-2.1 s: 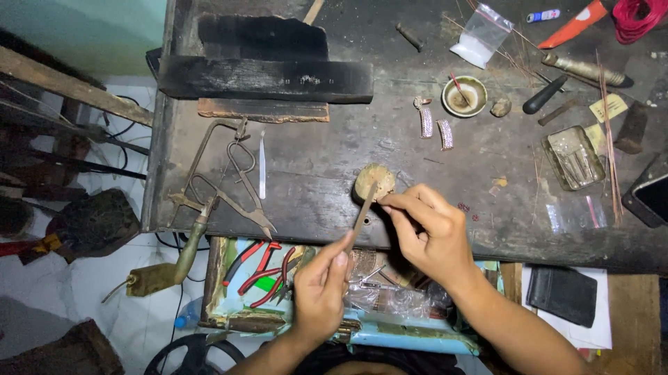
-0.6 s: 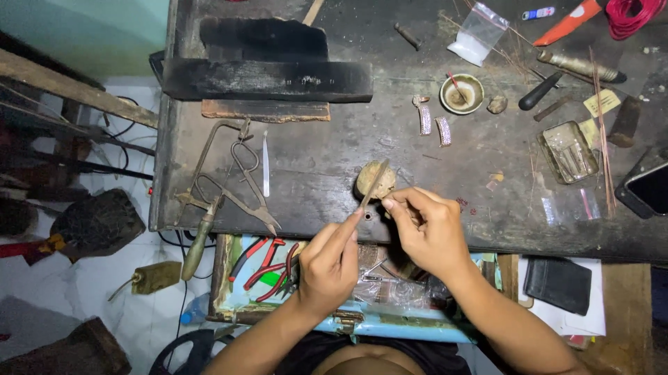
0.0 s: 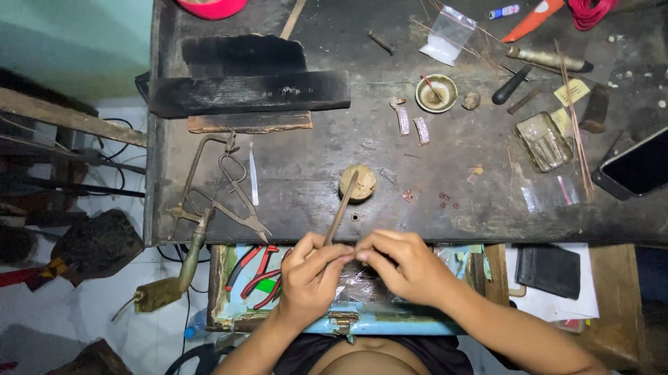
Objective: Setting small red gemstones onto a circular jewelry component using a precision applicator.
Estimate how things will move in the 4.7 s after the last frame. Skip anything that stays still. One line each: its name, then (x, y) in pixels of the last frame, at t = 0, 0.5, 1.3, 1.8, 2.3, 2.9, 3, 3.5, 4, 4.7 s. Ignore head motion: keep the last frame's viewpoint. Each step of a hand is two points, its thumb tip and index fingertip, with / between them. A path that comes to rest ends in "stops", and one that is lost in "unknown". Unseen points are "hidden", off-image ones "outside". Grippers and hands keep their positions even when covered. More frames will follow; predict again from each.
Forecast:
flat metal file: (341, 208) (339, 223) (327, 223) (338, 205) (348, 207) (356, 214) (359, 214) (360, 216) (355, 204) (351, 208)
tiny metal jewelry piece: (355, 253) (419, 205) hidden hidden hidden hidden hidden hidden hidden hidden
left hand: (346, 254)/(351, 248) (338, 265)/(344, 250) (334, 264)/(331, 247) (345, 249)/(348, 236) (352, 250)/(355, 237) (357, 258)/(361, 244) (359, 259)/(363, 245) (359, 258)/(364, 246) (358, 251)/(360, 237) (352, 255)/(355, 241)
right hand: (361, 252)/(361, 257) (425, 211)/(423, 202) (423, 206)/(418, 199) (426, 208)/(422, 200) (428, 208)/(423, 200) (429, 206)/(426, 199) (429, 206)/(427, 199) (428, 206)/(423, 198) (425, 203)/(423, 196) (429, 202)/(429, 195)

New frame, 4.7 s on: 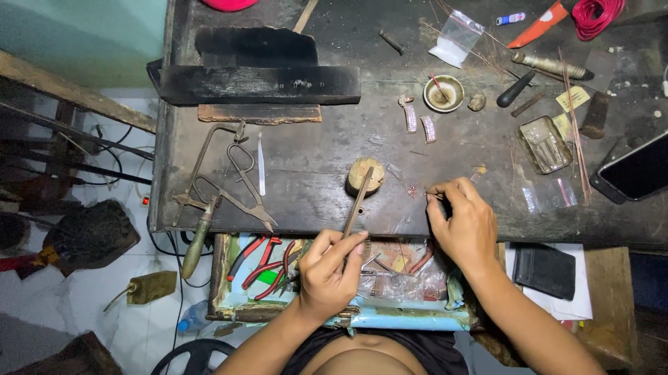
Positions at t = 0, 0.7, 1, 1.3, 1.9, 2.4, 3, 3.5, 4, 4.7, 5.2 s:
flat metal file: (360, 199) (359, 175) (347, 172) (350, 170) (343, 196) (354, 211) (358, 200) (361, 188) (353, 188) (363, 180) (351, 175)
tiny metal jewelry piece: hidden (374, 222) (365, 224) (365, 225) (368, 193) (368, 190) (367, 190) (368, 190) (370, 191) (369, 192) (365, 215)
left hand: (360, 245)/(364, 231) (371, 227)/(372, 218) (360, 224)/(362, 220) (359, 222)/(363, 219) (330, 240)/(331, 209) (334, 253)/(341, 229) (341, 244)/(345, 221) (343, 226)/(352, 204) (336, 225)/(344, 203) (345, 222)/(354, 203) (354, 221)/(361, 209)
right hand: (434, 198)/(434, 192) (380, 223)/(378, 220) (372, 224)/(369, 223) (376, 224)/(371, 225) (376, 196)/(373, 193) (377, 193)/(372, 189) (378, 192)/(373, 188) (376, 189)/(371, 189) (378, 191)/(378, 192) (377, 192)/(377, 197) (372, 212)/(367, 218)

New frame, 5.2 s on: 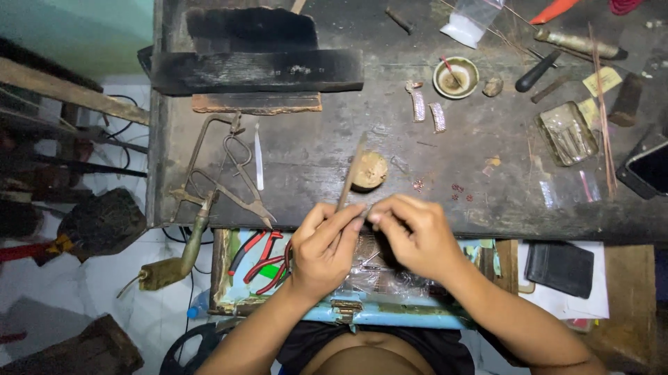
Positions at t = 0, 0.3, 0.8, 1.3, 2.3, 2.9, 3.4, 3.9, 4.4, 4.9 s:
flat metal file: (352, 172) (342, 199) (337, 209) (334, 207) (359, 203) (359, 202) (363, 185) (364, 184) (359, 195) (358, 194)
tiny metal jewelry piece: hidden hidden hidden (421, 187) (369, 189) stops
left hand: (355, 221)/(362, 209) (347, 244)/(352, 236) (338, 247)/(345, 232) (337, 250)/(342, 234) (340, 248)/(347, 224) (341, 252)/(344, 225) (348, 230)/(355, 206) (350, 225)/(356, 202) (343, 236)/(350, 211) (343, 232)/(351, 208)
right hand: (374, 212)/(369, 217) (392, 243)/(389, 243) (441, 198)/(441, 188) (436, 195)/(426, 187) (378, 190)/(378, 190) (376, 189)/(375, 186) (376, 187)/(371, 189) (377, 185)/(373, 188) stops

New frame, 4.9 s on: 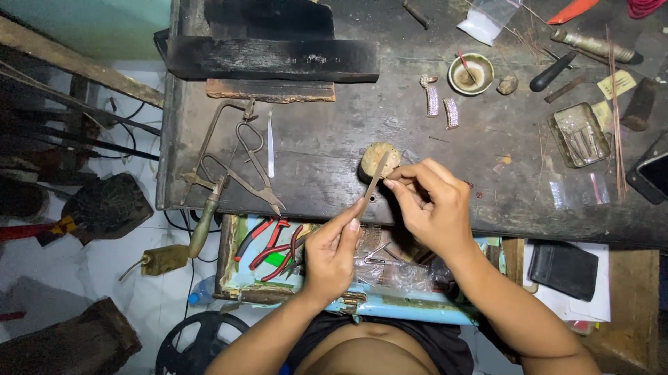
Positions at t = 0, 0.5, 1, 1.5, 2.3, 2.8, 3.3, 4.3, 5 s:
flat metal file: (373, 183) (374, 177) (353, 170) (353, 203) (350, 193) (366, 191) (370, 191) (376, 176) (377, 175)
left hand: (355, 221)/(365, 197) (359, 217)/(370, 199) (359, 217)/(364, 202) (349, 245)/(357, 235) (346, 240)/(350, 221) (344, 225)/(353, 204) (347, 232)/(357, 210) (358, 211)/(368, 188) (360, 208)/(371, 185)
right hand: (392, 178)/(393, 179) (392, 179)/(393, 180) (389, 202)/(391, 199) (431, 212)/(427, 209) (444, 195)/(437, 187) (395, 184)/(389, 180) (392, 180)/(390, 179) stops

